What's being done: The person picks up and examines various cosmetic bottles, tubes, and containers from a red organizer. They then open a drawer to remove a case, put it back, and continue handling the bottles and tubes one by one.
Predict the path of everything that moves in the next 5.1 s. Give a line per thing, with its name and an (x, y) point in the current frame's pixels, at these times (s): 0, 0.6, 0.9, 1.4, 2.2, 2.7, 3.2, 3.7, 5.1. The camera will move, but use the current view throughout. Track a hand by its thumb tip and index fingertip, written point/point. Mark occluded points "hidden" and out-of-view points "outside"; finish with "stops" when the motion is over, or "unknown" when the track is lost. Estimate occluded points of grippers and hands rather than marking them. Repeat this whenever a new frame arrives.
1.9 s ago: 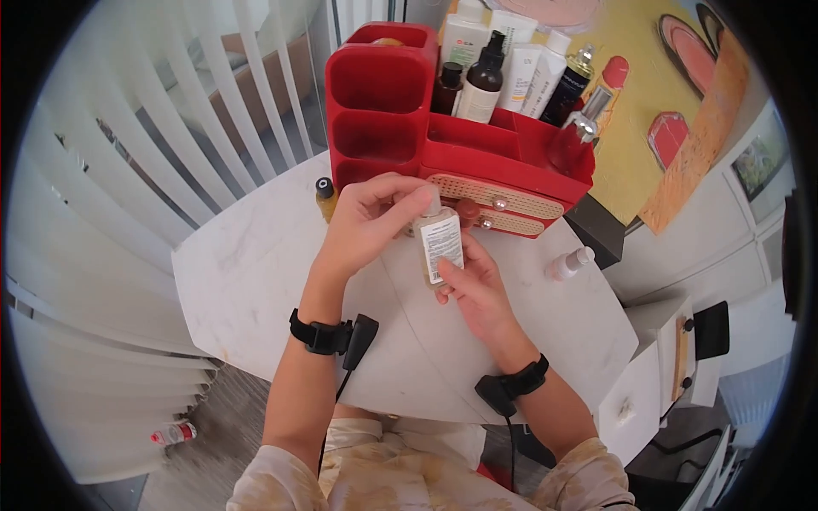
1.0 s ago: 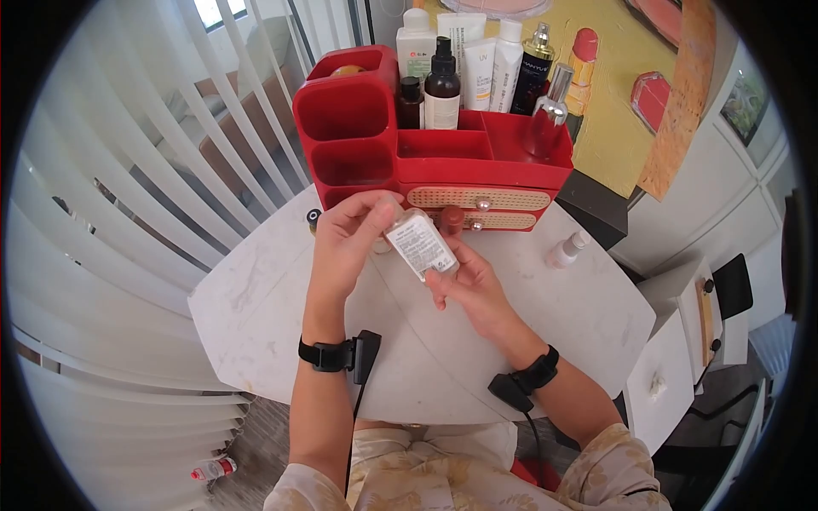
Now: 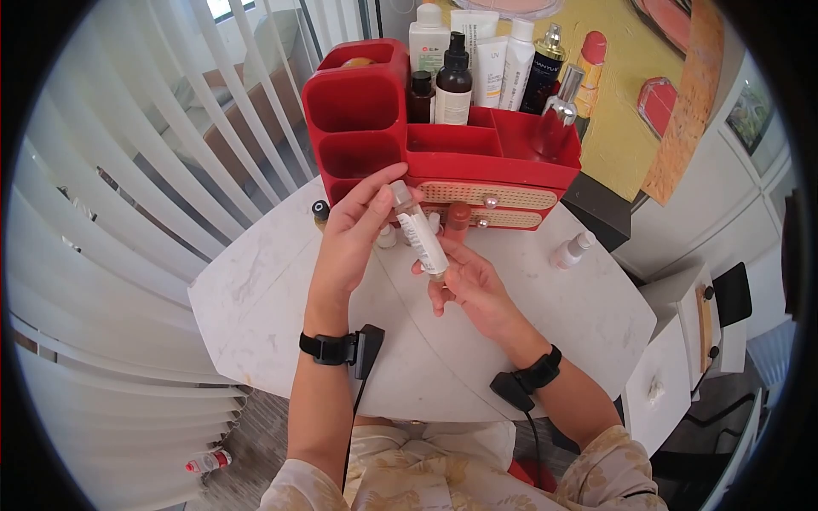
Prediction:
clear flat bottle with white label: (421, 235) (427, 232) (428, 238) (414, 258) (514, 92) (524, 92) (509, 117) stops
white pump bottle with silver collar: (571, 250) (571, 250) (571, 250) (571, 250) (571, 250) (571, 250) (571, 250) (571, 250) (438, 253)
left hand: (386, 189)/(403, 169) (432, 236)/(418, 167) (430, 237)/(428, 183) (416, 227)/(421, 215) (530, 64)/(508, 38) (551, 75)/(523, 49) (530, 95)/(505, 72) (611, 252)/(612, 227) (417, 238)/(417, 192)
right hand: (443, 272)/(424, 239) (439, 272)/(431, 232) (442, 269)/(426, 241) (432, 284)/(414, 269) (463, 257)/(426, 282) (467, 255)/(425, 284) (469, 255)/(426, 286) (452, 258)/(415, 271) (467, 247)/(425, 253)

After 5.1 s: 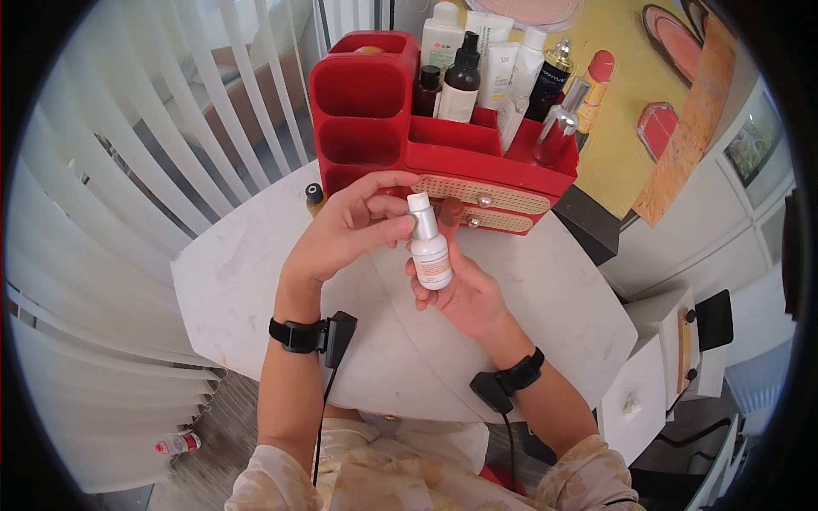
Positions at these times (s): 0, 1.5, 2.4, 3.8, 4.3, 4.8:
left hand: (411, 225)/(415, 182) (405, 228)/(407, 181) (402, 228)/(408, 181) (402, 231)/(409, 185) (401, 219)/(409, 219) (415, 235)/(421, 221)

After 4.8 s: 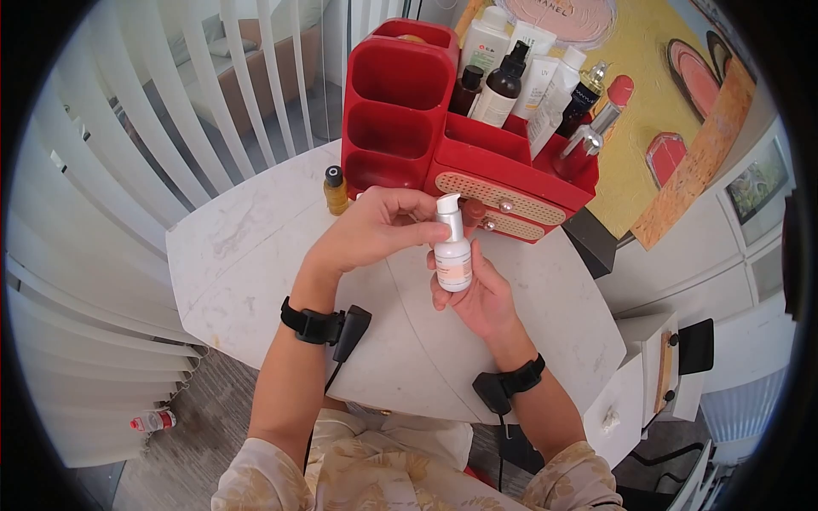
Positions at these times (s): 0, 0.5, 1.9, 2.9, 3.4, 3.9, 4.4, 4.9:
white pump bottle with silver collar: (452, 247) (451, 254) (559, 142) stops
orange bottle with brown cap: (470, 216) (470, 216) (470, 216) (470, 230) (471, 226) (451, 202) (460, 204) (461, 208)
left hand: (444, 233)/(448, 219) (417, 194)/(430, 189) (409, 175)/(433, 195) (391, 160)/(420, 185) (446, 212)/(459, 210) (451, 214)/(454, 195) (451, 204)/(448, 198) (447, 206)/(444, 204)
right hand: (482, 241)/(440, 241) (475, 263)/(434, 236) (562, 157)/(578, 152) (470, 239)/(472, 211) (500, 201)/(497, 170) (467, 216)/(468, 181) (477, 228)/(471, 188) (479, 226)/(461, 194)

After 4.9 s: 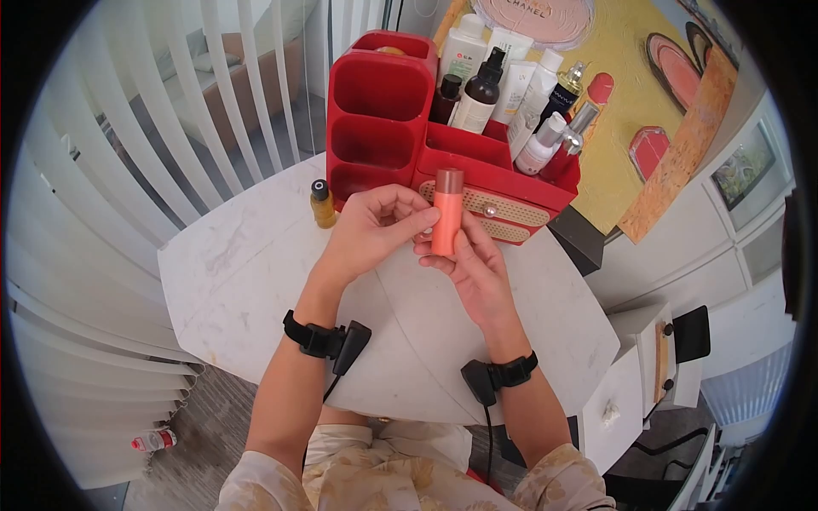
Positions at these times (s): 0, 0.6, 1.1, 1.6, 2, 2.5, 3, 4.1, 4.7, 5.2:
orange bottle with brown cap: (446, 215) (446, 220) (439, 221) (436, 220) (438, 220) (439, 220) (438, 223) (425, 238) (438, 231) (445, 238)
left hand: (431, 214)/(428, 212) (428, 210)/(428, 209) (426, 210)/(424, 209) (421, 206)/(419, 203) (422, 206)/(423, 182) (422, 208)/(424, 184) (425, 210)/(423, 186) (414, 193)/(409, 194) (405, 186)/(418, 184) (435, 212)/(431, 193)
right hand: (463, 232)/(444, 202) (463, 235)/(444, 207) (451, 238)/(441, 206) (439, 246)/(444, 206) (436, 248)/(445, 206) (440, 245)/(447, 206) (436, 248)/(446, 207) (420, 263)/(427, 220) (457, 234)/(438, 213) (472, 228)/(438, 219)

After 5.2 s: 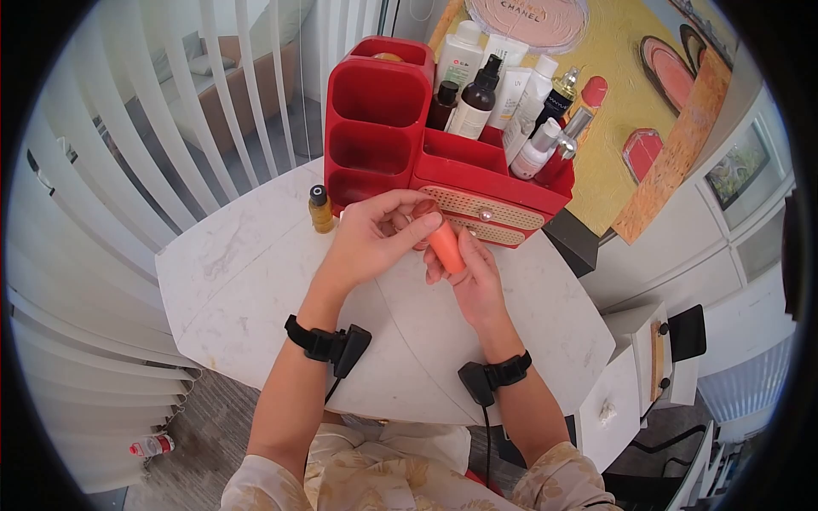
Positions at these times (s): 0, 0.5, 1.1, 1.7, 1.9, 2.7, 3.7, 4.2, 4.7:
orange bottle with brown cap: (442, 243) (438, 246) (435, 242) (433, 249) (464, 232) (556, 172) stops
pink nail polish with white cap: (418, 238) (418, 238) (418, 238) (418, 238) (418, 238) (418, 238) (417, 249) (403, 257) (417, 266)
left hand: (433, 217)/(428, 199) (433, 224)/(432, 201) (431, 222)/(423, 201) (412, 195)/(404, 231) (412, 193)/(407, 234) (276, 130)/(305, 184) (242, 152)/(279, 200) (232, 150)/(275, 196) (240, 151)/(282, 198)
right hand: (468, 232)/(435, 223) (458, 235)/(427, 233) (449, 242)/(431, 220) (435, 256)/(439, 216) (460, 244)/(479, 198) (556, 167)/(573, 158) (415, 254)/(421, 238) (418, 227)/(389, 219) (420, 232)/(398, 243)

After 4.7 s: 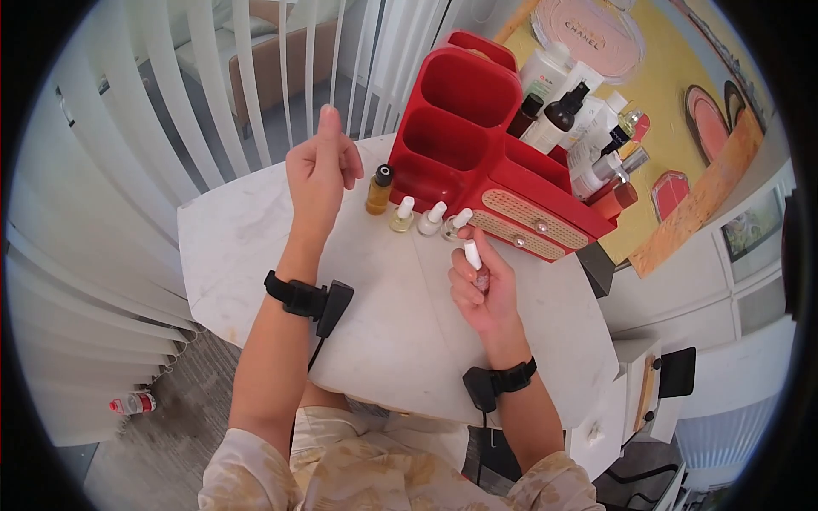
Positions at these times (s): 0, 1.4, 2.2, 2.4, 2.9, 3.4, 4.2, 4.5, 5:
pink nail polish with white cap: (477, 266) (482, 267) (481, 266) (479, 266) (481, 264) (482, 264) (555, 151) (530, 149) (519, 144)
right hand: (485, 233)/(465, 240) (489, 234)/(471, 241) (490, 231)/(474, 236) (490, 231)/(475, 233) (496, 230)/(482, 236) (495, 232)/(477, 235) (560, 148)/(567, 128) (529, 144)/(535, 124) (541, 169)/(548, 151)

